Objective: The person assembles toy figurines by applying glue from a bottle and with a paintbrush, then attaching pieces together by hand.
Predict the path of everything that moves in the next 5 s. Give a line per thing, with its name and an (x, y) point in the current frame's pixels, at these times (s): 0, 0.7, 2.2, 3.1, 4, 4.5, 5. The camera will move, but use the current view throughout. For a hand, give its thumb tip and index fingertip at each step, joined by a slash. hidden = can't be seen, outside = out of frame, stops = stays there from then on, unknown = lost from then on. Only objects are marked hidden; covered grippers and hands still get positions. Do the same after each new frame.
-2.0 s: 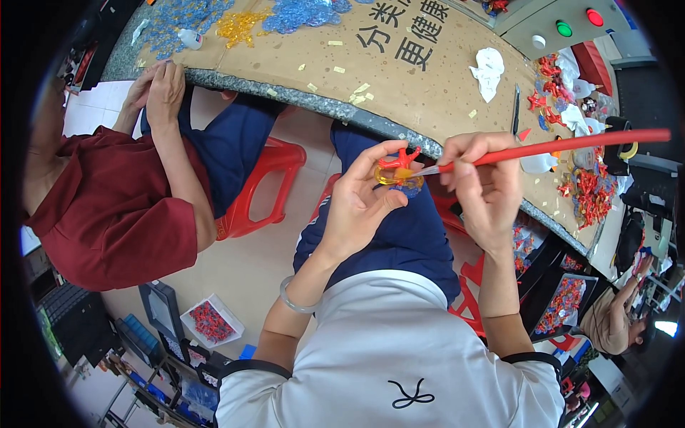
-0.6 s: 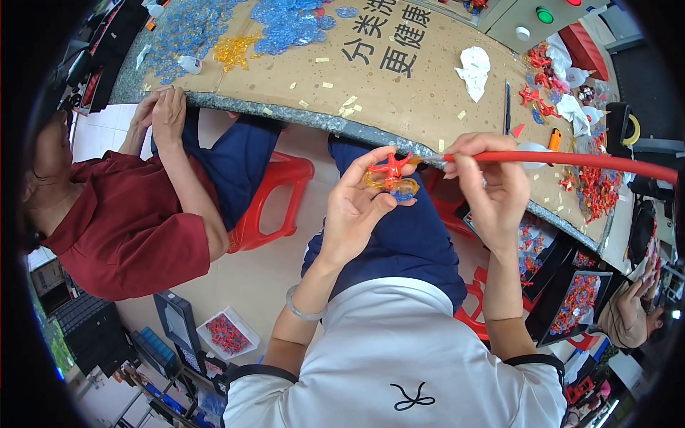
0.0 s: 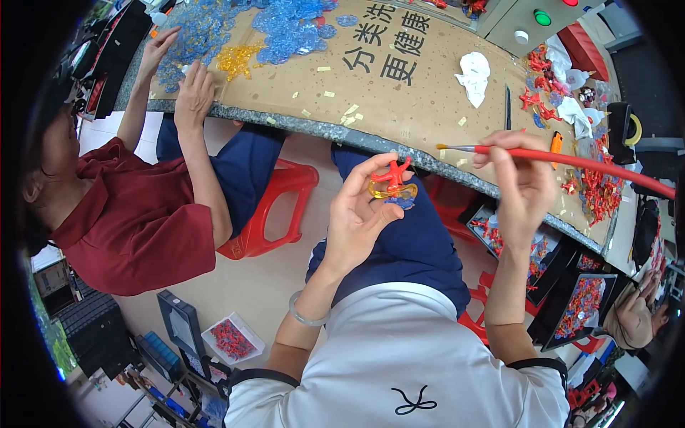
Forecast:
red paintbrush: (559, 158) (550, 208) (473, 194) (524, 205) (478, 194) (449, 215) (501, 153)
red figurine with yellow ring and blue base: (393, 183) (396, 180) (417, 206) (402, 191) (421, 208) (414, 237) hidden
left hand: (410, 206)/(392, 154) (381, 189)/(396, 153) (412, 212)/(409, 169) (401, 203)/(396, 175) (413, 221)/(408, 165) (400, 238)/(398, 193) (342, 380)/(277, 188)
right hand: (494, 154)/(495, 143) (487, 189)/(494, 176) (418, 180)/(429, 172) (468, 196)/(456, 194) (427, 181)/(445, 171) (414, 210)/(422, 210) (473, 94)/(489, 118)

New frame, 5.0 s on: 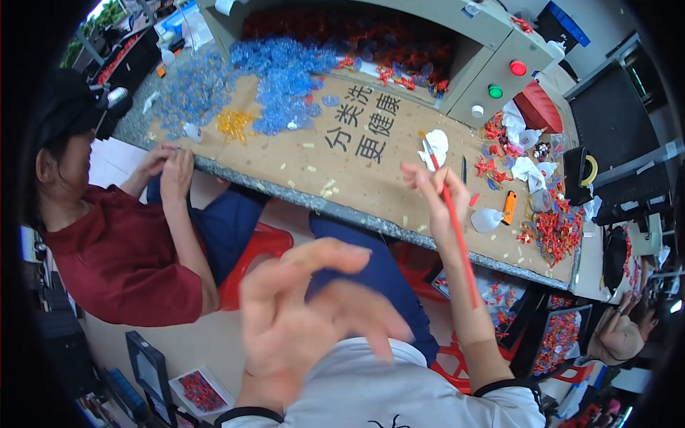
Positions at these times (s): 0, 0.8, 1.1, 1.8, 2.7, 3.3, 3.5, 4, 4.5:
red paintbrush: (454, 217) (399, 157) (397, 158) stops
red figurine with yellow ring and blue base: hidden hidden hidden (502, 296) (389, 278) (388, 277) (385, 276) (381, 270) (354, 254)
left hand: (327, 355)/(295, 240) (199, 374)/(277, 330) (334, 277)/(375, 253) (412, 298)/(417, 280) (391, 289)/(377, 248) (388, 289)/(377, 251) (383, 288)/(374, 249) (368, 270)/(382, 256) (360, 274)/(345, 234)
right hand: (426, 172)/(439, 190) (435, 214)/(439, 187) (472, 297)/(480, 288) (488, 295)/(504, 294) (392, 261)/(389, 273) (390, 257)/(386, 271) (389, 257)/(384, 268) (388, 248)/(377, 256) (404, 165)/(401, 157)

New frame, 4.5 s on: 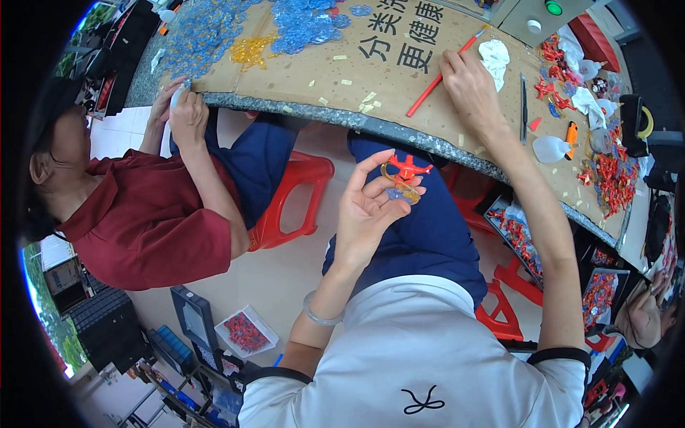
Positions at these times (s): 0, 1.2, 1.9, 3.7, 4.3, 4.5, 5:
red paintbrush: (444, 73) (565, 217) (566, 186) outside (569, 215) (562, 211) (551, 189)
red figurine with yellow ring and blue base: (405, 178) (420, 185) (422, 186) (375, 169) (453, 180) (438, 184) (425, 184)
left hand: (412, 202)/(393, 153) (442, 218)/(403, 169) (444, 220)/(408, 169) (388, 185)/(367, 144) (472, 213)/(440, 160) (458, 213)/(423, 164) (445, 219)/(408, 157)
right hand: (456, 78)/(453, 68) (547, 215)/(565, 209) (553, 183)/(559, 176) (458, 97)/(461, 82) (559, 215)/(537, 206) (546, 204)/(525, 200) (527, 177)/(514, 165)

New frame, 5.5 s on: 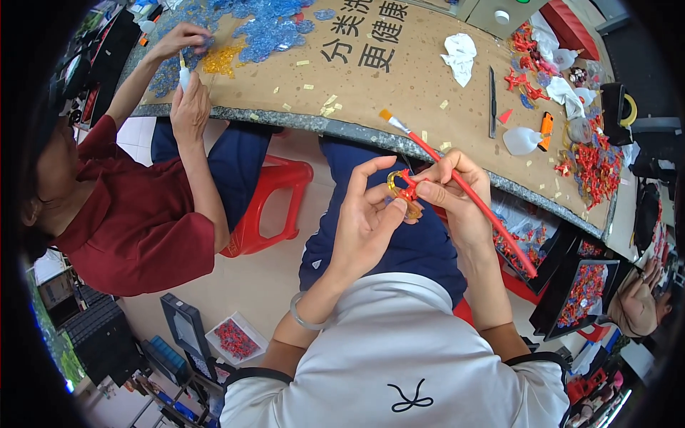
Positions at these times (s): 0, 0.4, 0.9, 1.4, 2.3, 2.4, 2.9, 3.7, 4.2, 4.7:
red paintbrush: (467, 188) (456, 180) (456, 176) (472, 175) (498, 181) (526, 164) (531, 141) (542, 178) (509, 169) (466, 182)
red figurine with yellow ring and blue base: (406, 194) (405, 199) (408, 192) (407, 181) (408, 184) (404, 182) (410, 195) (396, 183) (399, 184) (403, 198)
left hand: (405, 200)/(393, 159) (402, 204)/(396, 171) (400, 202)/(397, 163) (410, 203)/(388, 156) (402, 198)/(397, 162) (392, 192)/(397, 164) (389, 194)/(404, 181) (401, 207)/(390, 167) (398, 202)/(394, 163) (404, 207)/(394, 167)
right hand: (422, 182)/(443, 179) (419, 180)/(443, 178) (421, 183)/(451, 180) (436, 161)/(455, 170) (473, 149)/(460, 137) (512, 156)/(488, 139) (467, 165)/(459, 169) (459, 201)/(456, 193) (470, 156)/(467, 152) (411, 178)/(443, 175)

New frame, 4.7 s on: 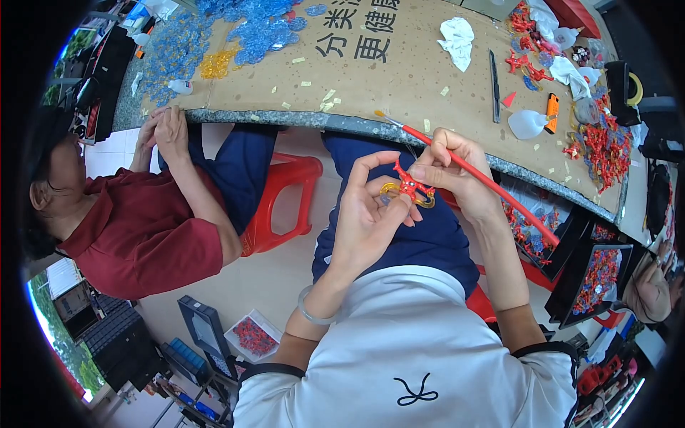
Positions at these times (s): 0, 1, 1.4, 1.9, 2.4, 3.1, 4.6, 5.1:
red paintbrush: (471, 170) (466, 166) (462, 181) (473, 171) (471, 164) (470, 172) (447, 63) (435, 51)
red figurine with yellow ring and blue base: (407, 189) (401, 189) (397, 195) (398, 182) (399, 176) (400, 185) (392, 181) (416, 174)
left hand: (408, 198)/(396, 158) (406, 200)/(387, 152) (400, 197)/(386, 153) (403, 192)/(384, 150) (397, 181)/(405, 153) (402, 197)/(390, 152) (418, 224)/(393, 152) (434, 204)/(414, 146)
right hand: (414, 169)/(446, 164) (416, 165)/(445, 157) (406, 175)/(442, 164) (419, 164)/(455, 156) (423, 167)/(458, 159) (408, 155)/(445, 155) (425, 71)/(429, 95) (512, 120)/(533, 114)

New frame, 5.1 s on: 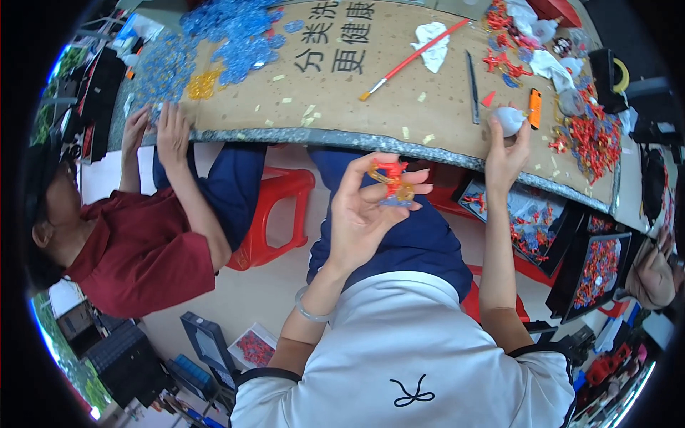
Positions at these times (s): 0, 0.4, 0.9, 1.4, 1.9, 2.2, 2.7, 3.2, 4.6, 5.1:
red figurine with yellow ring and blue base: (393, 183) (379, 185) (366, 186) (362, 186) (361, 187) (360, 187) (361, 188) (355, 191) (413, 113) (411, 113)
white plastic glue bottle: (508, 120) (476, 162) (450, 209) (441, 214) (438, 215) (438, 215) (441, 214) (516, 122) stops
left hand: (411, 210)/(390, 155) (390, 206)/(377, 162) (378, 205)/(364, 162) (373, 204)/(359, 162) (369, 203)/(357, 160) (369, 203)/(359, 161) (368, 206)/(359, 161) (350, 207)/(341, 151) (404, 125)/(403, 113) (405, 119)/(405, 114)
right hand: (492, 120)/(514, 112) (467, 171)/(487, 138) (431, 219)/(453, 184) (422, 226)/(443, 190) (427, 223)/(439, 192) (427, 223)/(440, 190) (427, 224)/(442, 188) (510, 122)/(521, 110) (430, 113)/(428, 113) (426, 116)/(430, 117)

